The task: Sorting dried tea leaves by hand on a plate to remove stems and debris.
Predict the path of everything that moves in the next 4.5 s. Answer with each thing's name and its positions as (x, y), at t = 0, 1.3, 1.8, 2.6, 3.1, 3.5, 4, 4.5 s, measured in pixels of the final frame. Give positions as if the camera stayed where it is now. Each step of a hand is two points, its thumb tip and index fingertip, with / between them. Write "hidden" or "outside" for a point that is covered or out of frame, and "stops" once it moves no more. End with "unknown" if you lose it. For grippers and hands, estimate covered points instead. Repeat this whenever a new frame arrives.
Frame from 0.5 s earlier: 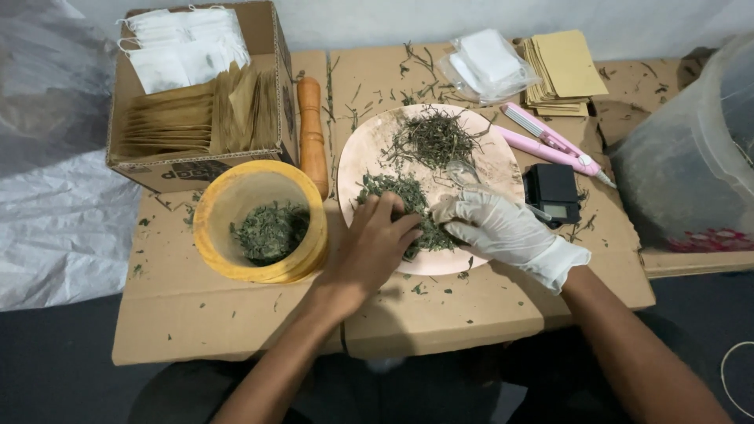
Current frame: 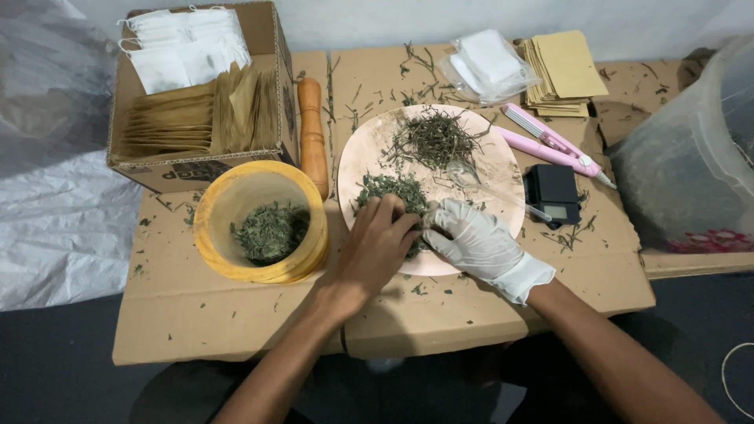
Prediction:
pile of dried green tea leaves: (408, 210) (414, 214) (416, 215) (415, 212) (418, 221) (416, 218) (409, 209) (414, 210)
left hand: (416, 233)/(412, 227) (412, 222)/(406, 220) (414, 224)/(406, 221) (415, 221)/(411, 221) (408, 218)/(403, 214) (386, 216)/(400, 205) (413, 228)/(411, 225) (412, 230)/(409, 227)
right hand: (428, 240)/(432, 232) (438, 237)/(436, 225) (433, 215)/(436, 212) (430, 232)/(434, 218) (459, 180)/(461, 177) (450, 222)/(447, 215) (423, 239)/(422, 230) (439, 229)/(438, 222)

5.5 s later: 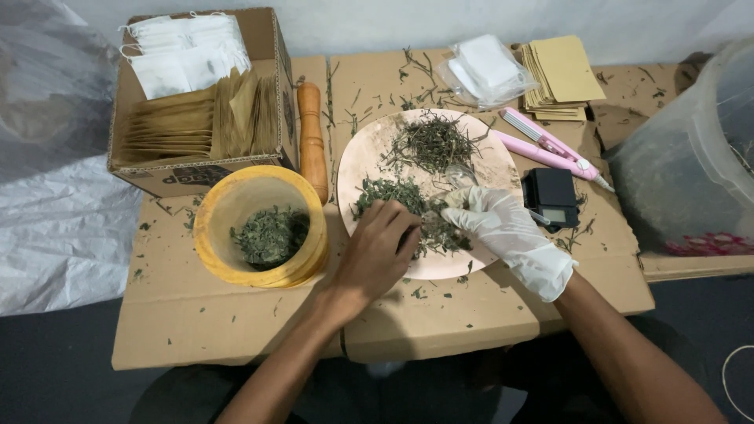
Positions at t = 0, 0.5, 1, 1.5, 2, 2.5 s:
pile of dried green tea leaves: (418, 216) (427, 232) (429, 228) (421, 234) (419, 231) (409, 214)
pinch of dried green tea leaves: hidden hidden (446, 211) (345, 177) hidden hidden
left hand: (421, 232)/(418, 229) (429, 196)/(426, 202) (411, 188)/(424, 183) (412, 230)/(414, 223) (397, 232)/(398, 234) (411, 234)/(410, 225)
right hand: (440, 218)/(441, 215) (443, 233)/(446, 232) (446, 220)/(451, 220) (339, 175)/(346, 171) (334, 184)/(327, 176) (435, 249)/(432, 242)

